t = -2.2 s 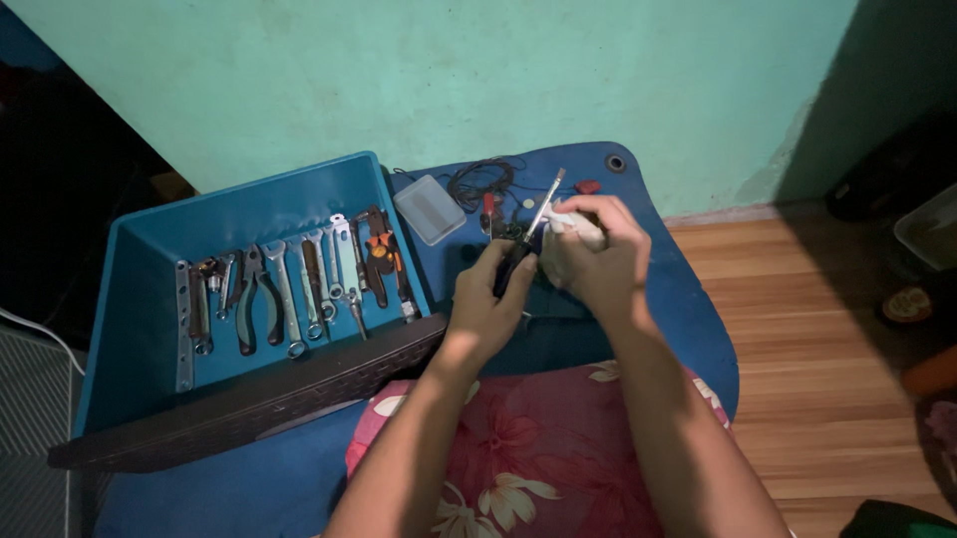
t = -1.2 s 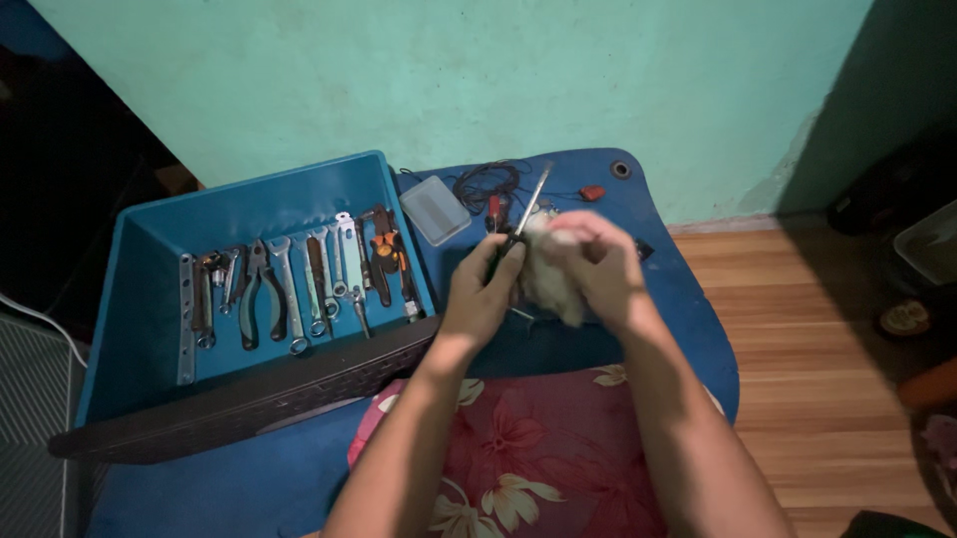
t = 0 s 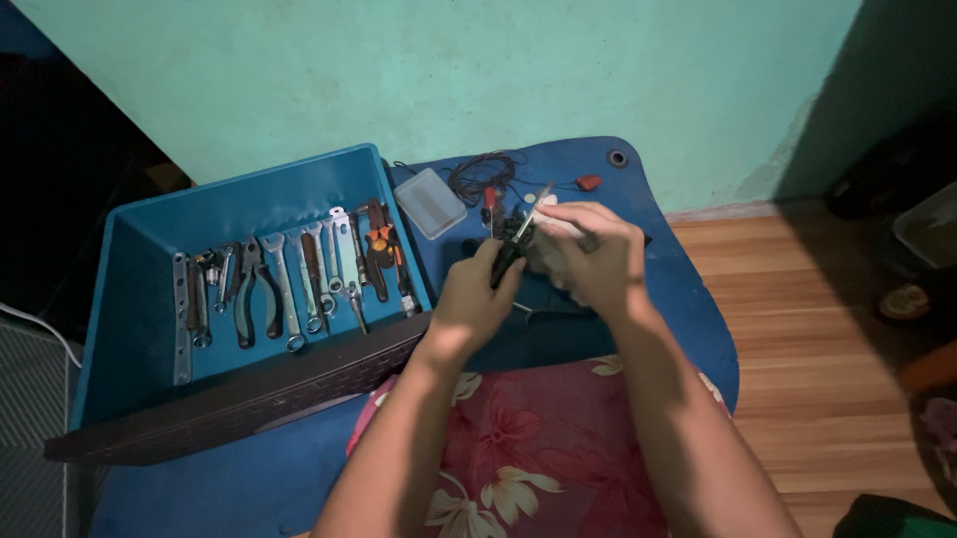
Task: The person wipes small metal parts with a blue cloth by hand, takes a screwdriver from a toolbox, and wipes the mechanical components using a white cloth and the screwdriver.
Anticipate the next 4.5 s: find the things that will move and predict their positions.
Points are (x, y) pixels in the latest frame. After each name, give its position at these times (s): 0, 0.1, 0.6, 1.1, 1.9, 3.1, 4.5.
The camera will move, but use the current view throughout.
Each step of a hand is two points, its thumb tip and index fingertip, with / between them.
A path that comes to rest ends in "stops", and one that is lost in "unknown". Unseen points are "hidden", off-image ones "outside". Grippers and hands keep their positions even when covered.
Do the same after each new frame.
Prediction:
black-handled screwdriver: (517, 238) (519, 235) (516, 235) (518, 238) (520, 239) (524, 241) (535, 246)
white cloth: (553, 239) (551, 246) (547, 253) (548, 246) (550, 268) (555, 263) (582, 233)
right hand: (552, 224)/(546, 202) (555, 232)/(541, 205) (539, 240)/(540, 213) (545, 238)/(547, 213) (530, 240)/(528, 223) (537, 245)/(543, 227) (574, 199)/(587, 191)

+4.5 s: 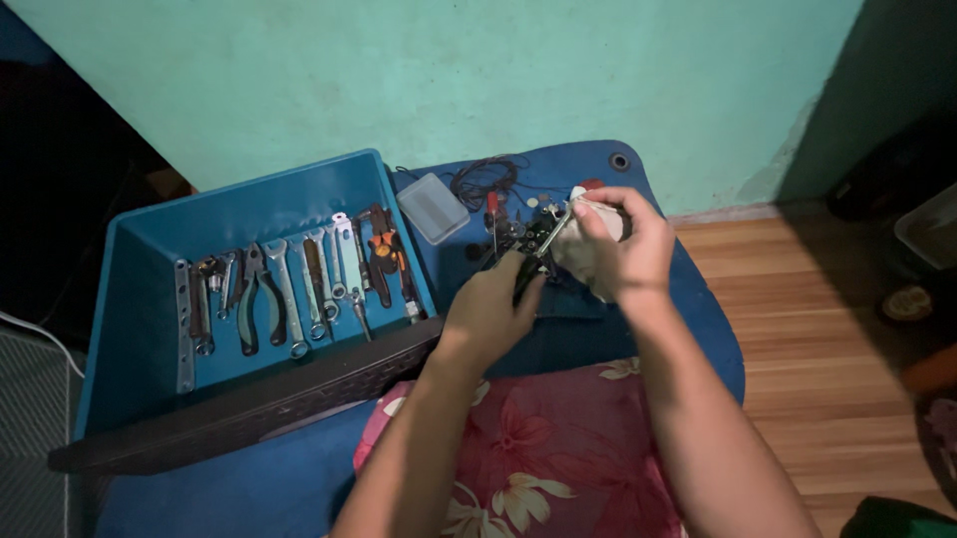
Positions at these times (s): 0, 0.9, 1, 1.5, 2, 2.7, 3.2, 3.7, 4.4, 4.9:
black-handled screwdriver: (540, 253) (528, 250) (526, 248) (534, 248) (519, 237) (531, 255) stops
white cloth: (586, 239) (559, 263) (559, 263) (568, 255) (547, 264) (574, 261) (569, 256) (577, 248) (563, 267) (561, 269)
left hand: (540, 278)/(525, 267) (533, 275)/(519, 263) (529, 274)/(515, 264) (537, 275)/(526, 262) (523, 252)/(517, 258) (535, 276)/(522, 267) stops
right hand: (578, 205)/(591, 197) (545, 245)/(550, 233) (531, 245)/(539, 229) (562, 222)/(580, 210) (551, 251)/(545, 212) (561, 255)/(555, 215) (558, 248)/(549, 219) (569, 236)/(565, 202) (560, 254)/(544, 224) (558, 251)/(540, 220)

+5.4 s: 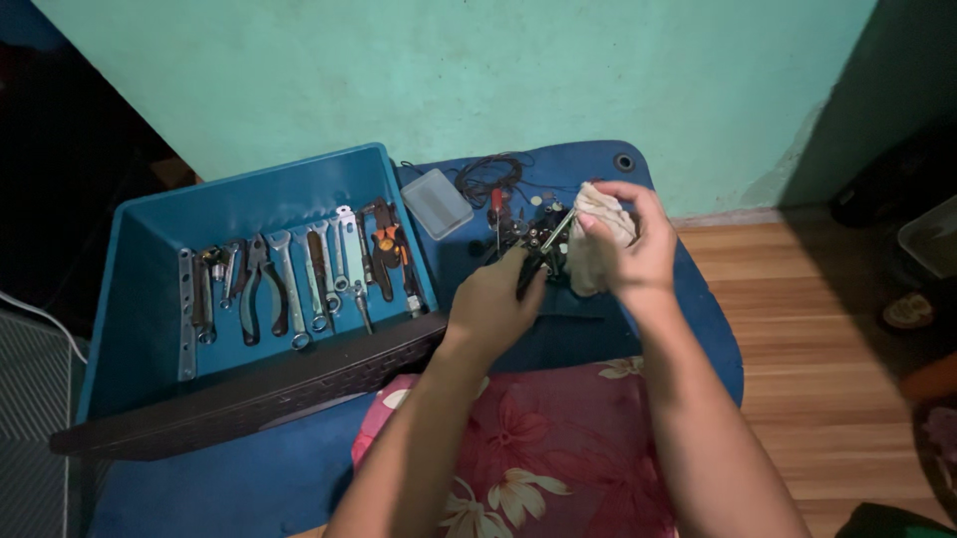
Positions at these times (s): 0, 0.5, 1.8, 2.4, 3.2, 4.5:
white cloth: (595, 235) (593, 244) (581, 244) (588, 236) (574, 246) (580, 241)
right hand: (586, 220)/(601, 192) (581, 227)/(593, 198) (571, 226)/(580, 199) (579, 218)/(587, 188) (566, 231)/(578, 205) (579, 219)/(589, 202)

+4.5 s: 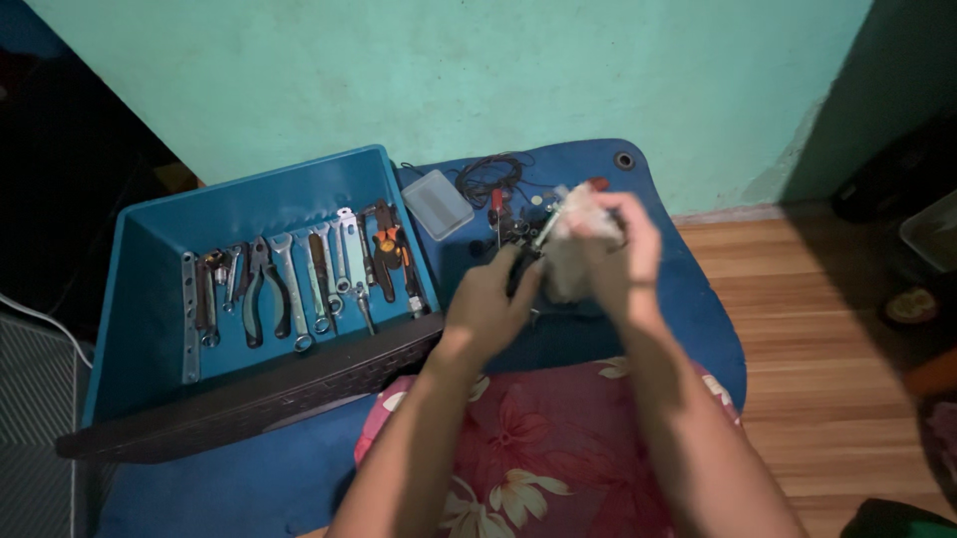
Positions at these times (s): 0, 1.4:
white cloth: (576, 241) (563, 264)
right hand: (574, 218)/(584, 201) (550, 233)/(553, 216)

